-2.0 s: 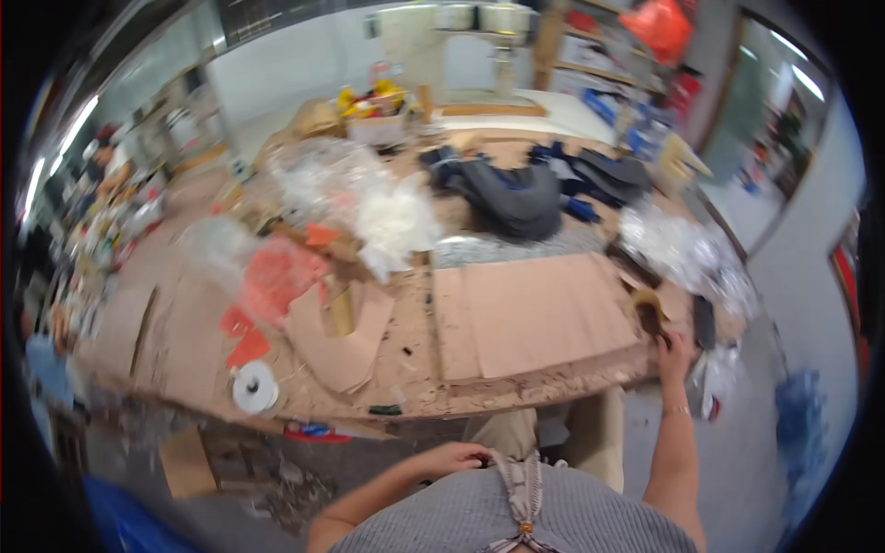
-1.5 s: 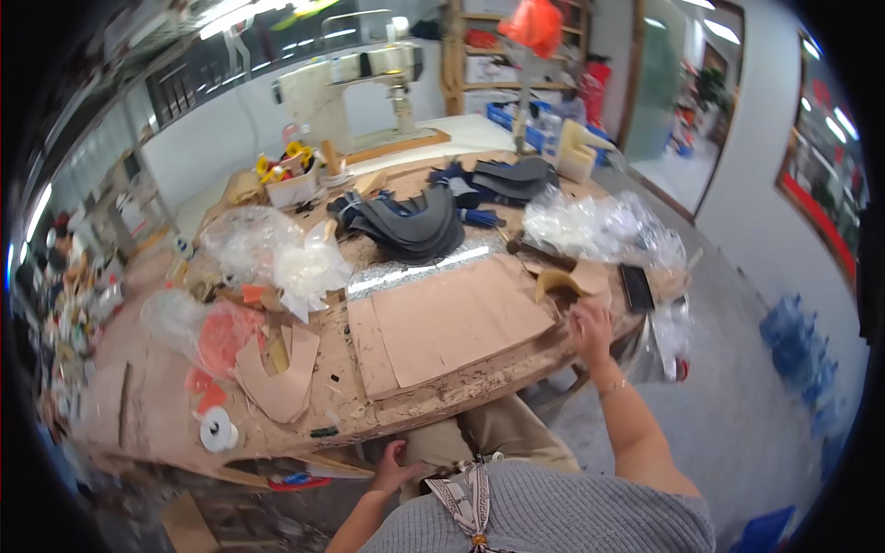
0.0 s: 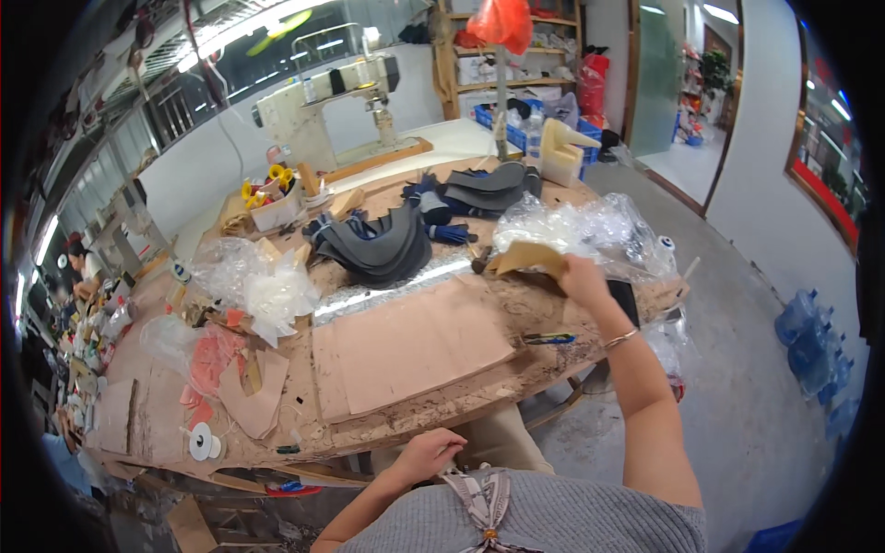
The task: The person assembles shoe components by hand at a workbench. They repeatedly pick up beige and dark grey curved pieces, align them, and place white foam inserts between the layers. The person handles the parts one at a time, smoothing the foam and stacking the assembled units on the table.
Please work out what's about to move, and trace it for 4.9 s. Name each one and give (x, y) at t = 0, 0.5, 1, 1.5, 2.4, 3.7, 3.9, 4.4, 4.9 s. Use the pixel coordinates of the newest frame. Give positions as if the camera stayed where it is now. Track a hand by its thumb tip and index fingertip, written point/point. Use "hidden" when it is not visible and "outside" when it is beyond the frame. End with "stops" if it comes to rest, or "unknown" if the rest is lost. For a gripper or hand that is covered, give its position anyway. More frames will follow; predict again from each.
beige U-shaped lining piece: (534, 259) (515, 308) (517, 305) (516, 304) (505, 288) (541, 305) stops
dark grey U-shaped shoe upper: hidden (360, 238) (364, 222) (388, 348) (384, 344) (348, 323) stops
bunch of white inserts with clear plastic wrap: (274, 293) (274, 293) (274, 293) (274, 293) (274, 293) (268, 309) (273, 310) (283, 313) (292, 318)
left hand: (459, 449)/(463, 442) (399, 266)/(393, 258) (361, 228)/(361, 229) (450, 393)/(442, 375) (460, 403)/(451, 372) (278, 343)/(273, 342) (295, 346)/(285, 344) (308, 353)/(299, 352) (314, 353)/(307, 345)
right hand: (565, 269)/(563, 267) (541, 333)/(548, 313) (549, 330)/(554, 323) (540, 334)/(548, 323) (510, 321)/(517, 296) (291, 331)/(295, 317) (300, 331)/(302, 323) (313, 332)/(313, 333) (329, 335)/(327, 334)

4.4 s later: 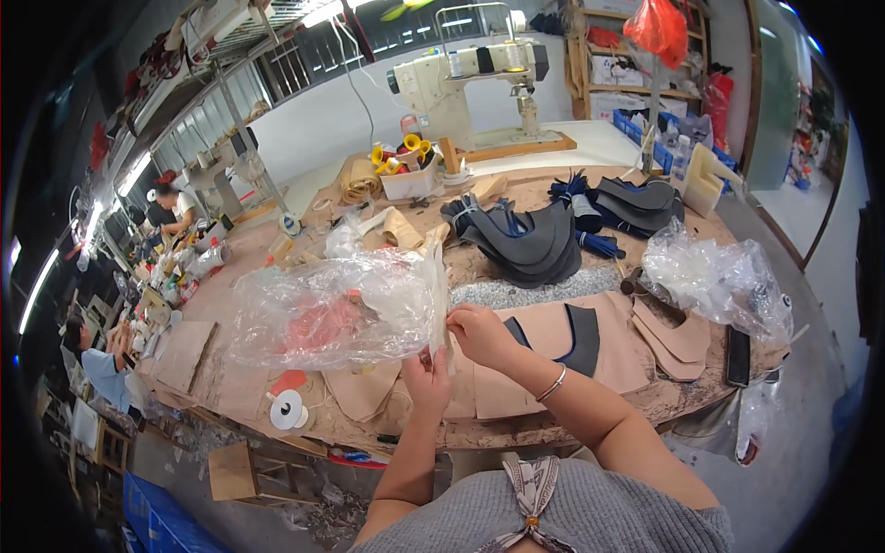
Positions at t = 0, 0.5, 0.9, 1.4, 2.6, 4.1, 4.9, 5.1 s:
bunch of white inserts with clear plastic wrap: (418, 299) (431, 308) (440, 305) (450, 299) (470, 284) (427, 278) stops
white crescent insert: hidden hidden hidden hidden (513, 270) (536, 302) (635, 299) (590, 338)
left hand: (441, 347)/(430, 343) (452, 350)/(444, 340) (462, 352)/(450, 333) (462, 348)/(447, 331) (460, 324)/(446, 308) (520, 316)/(513, 306) (459, 320)/(447, 304) (490, 333)/(471, 309)
right hand: (451, 326)/(449, 326) (471, 333)/(469, 331) (478, 333)/(475, 330) (486, 326)/(489, 323) (524, 255)/(525, 259) (565, 301)/(553, 300) (640, 306)/(621, 315) (598, 353)/(588, 354)

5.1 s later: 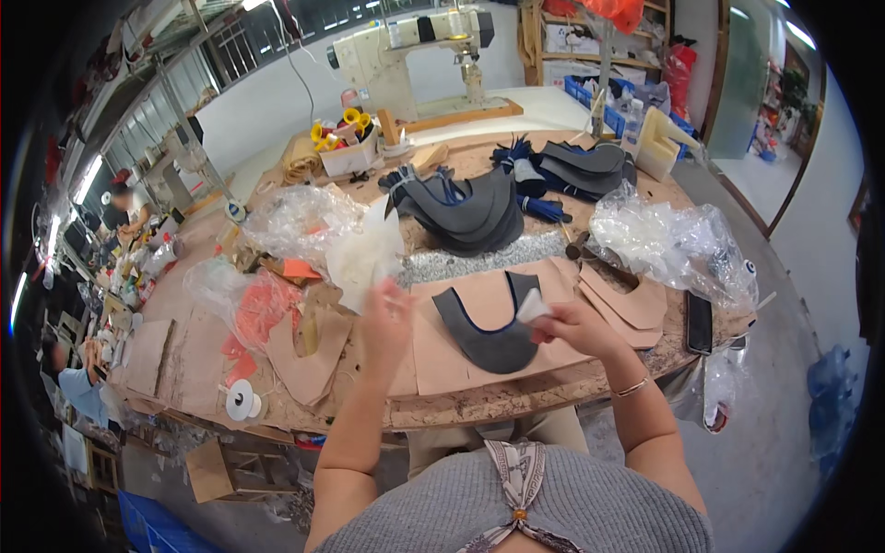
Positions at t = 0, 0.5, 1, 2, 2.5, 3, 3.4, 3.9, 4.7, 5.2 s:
beige U-shaped lining piece: (632, 308) (632, 308) (632, 308) (632, 308) (621, 305) (626, 287) (618, 281) (516, 344) (486, 346) (487, 347)
white crescent insert: (531, 307) (507, 348) (502, 353) (494, 348) (494, 359) (494, 359) (494, 359) hidden hidden hidden
left hand: (424, 308)/(403, 284) (491, 352)/(480, 334) (487, 363)/(474, 340) (529, 399)/(498, 343) (508, 403)/(476, 357) (505, 397)/(478, 356) (596, 338)/(587, 314) (506, 334)/(513, 311) (466, 344)/(450, 323) (467, 348)/(449, 317)
right hand: (539, 323)/(530, 324) (523, 353)/(520, 322) (517, 339)/(523, 302) (514, 367)/(517, 334) (612, 312)/(621, 301) (640, 285)/(643, 284) (619, 260)/(621, 259) (567, 326)/(550, 337) (517, 351)/(528, 325) (518, 356)/(530, 324)

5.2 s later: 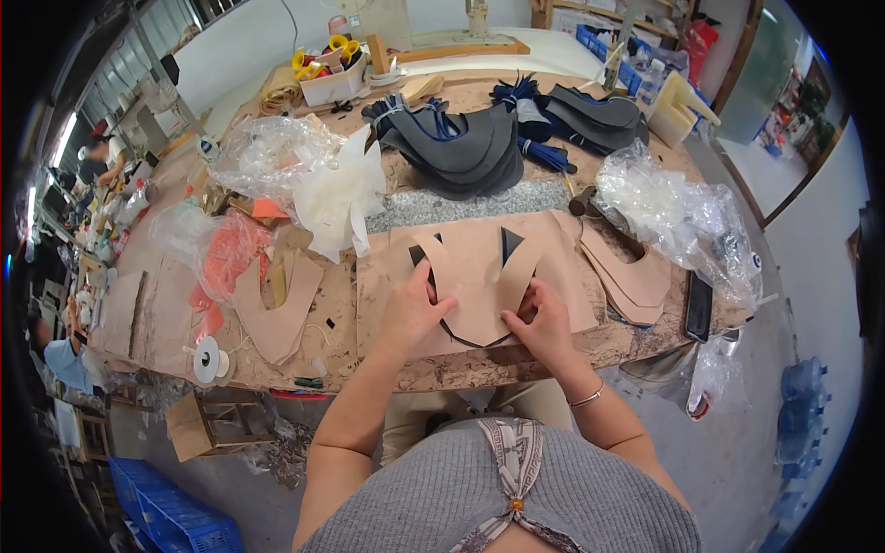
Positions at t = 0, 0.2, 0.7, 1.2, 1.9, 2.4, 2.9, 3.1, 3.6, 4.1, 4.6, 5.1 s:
beige U-shaped lining piece: (477, 311) (477, 309) (478, 291) (480, 290) (484, 308) (475, 295) (475, 294) (475, 294) (465, 292) (471, 289) (481, 294) (483, 273)
left hand: (451, 303)/(433, 266) (452, 297)/(436, 257) (428, 241)/(421, 206) (447, 250)/(442, 218) (496, 270)/(476, 223) (532, 364)/(511, 305) (534, 363)/(513, 306) (539, 358)/(516, 302) (559, 301)/(517, 240) (534, 372)/(508, 307) (489, 310)/(456, 261) (474, 240)/(461, 213)
right hand: (506, 317)/(523, 282) (504, 313)/(517, 271) (461, 328)/(447, 313) (459, 328)/(452, 317) (529, 285)/(528, 269) (531, 245)/(529, 231) (527, 231)/(532, 218) (524, 231)/(531, 219) (525, 231)/(530, 221) (495, 259)/(503, 224) (479, 346)/(472, 306) (468, 346)/(470, 294)

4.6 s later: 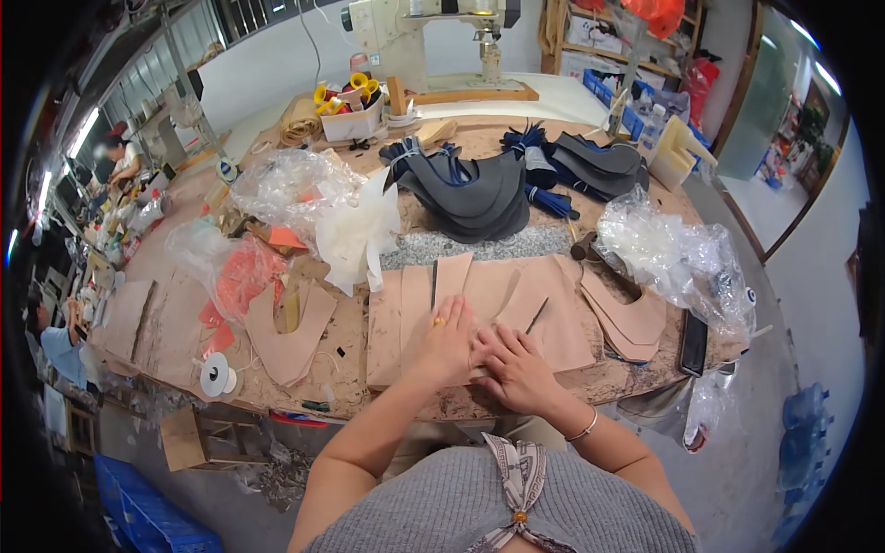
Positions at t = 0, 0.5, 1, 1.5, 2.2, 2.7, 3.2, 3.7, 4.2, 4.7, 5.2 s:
beige U-shaped lining piece: (487, 332) (488, 312) (521, 314) (590, 212) stops
dark grey U-shaped shoe upper: (534, 318) (534, 318) (502, 326) hidden hidden hidden hidden hidden hidden hidden hidden
dark grey U-shaped shoe upper: hidden hidden hidden (461, 197) (465, 328) (484, 330) stops
white crescent insert: hidden hidden hidden hidden hidden (358, 298) (489, 348) (503, 330) (492, 320) (491, 321) (521, 362)
left hand: (493, 348)/(464, 300) (481, 281)/(470, 255) (437, 359)/(435, 336) (454, 360)/(452, 345) (412, 319)/(408, 308) (387, 298)/(378, 281) (475, 325)/(467, 311) (469, 330)/(459, 314) (460, 330)/(452, 307) (517, 383)/(495, 323) (472, 371)/(437, 317)
right hand: (482, 380)/(478, 343) (472, 380)/(476, 332) (543, 293)/(522, 278) (484, 219)/(481, 193) (506, 348)/(496, 328) (389, 270)/(402, 255) (500, 312)/(505, 277) (496, 315)/(504, 273) (495, 321)/(504, 279) (501, 334)/(497, 309) (492, 360)/(491, 324)

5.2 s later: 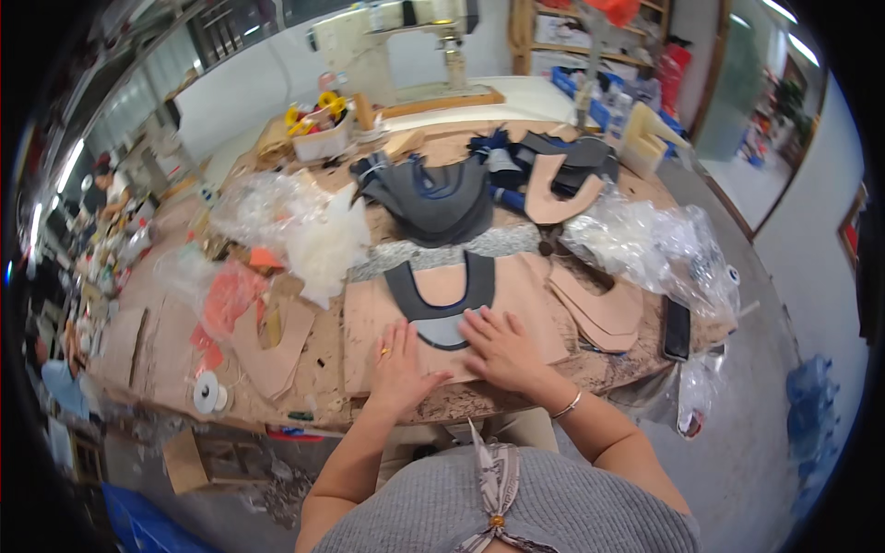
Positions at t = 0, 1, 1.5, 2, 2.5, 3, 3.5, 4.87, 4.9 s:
beige U-shaped lining piece: (606, 311) (590, 314) (590, 311) (591, 312) (590, 312) (599, 266) (586, 291) (438, 341) (436, 345)
left hand: (447, 374)/(408, 325) (464, 409)/(443, 369) (462, 407)/(447, 372) (458, 404)/(447, 372) (456, 404)/(447, 373) (454, 402)/(444, 370) (603, 355)/(599, 315) (425, 340)/(417, 320) (424, 344)/(415, 324)
right hand: (464, 361)/(461, 326) (588, 305)/(593, 300) (586, 313)/(593, 308) (583, 314)/(592, 306) (585, 310)/(591, 305) (611, 275)/(613, 275) (605, 279)/(604, 276) (469, 336)/(477, 319) (467, 339)/(476, 322)

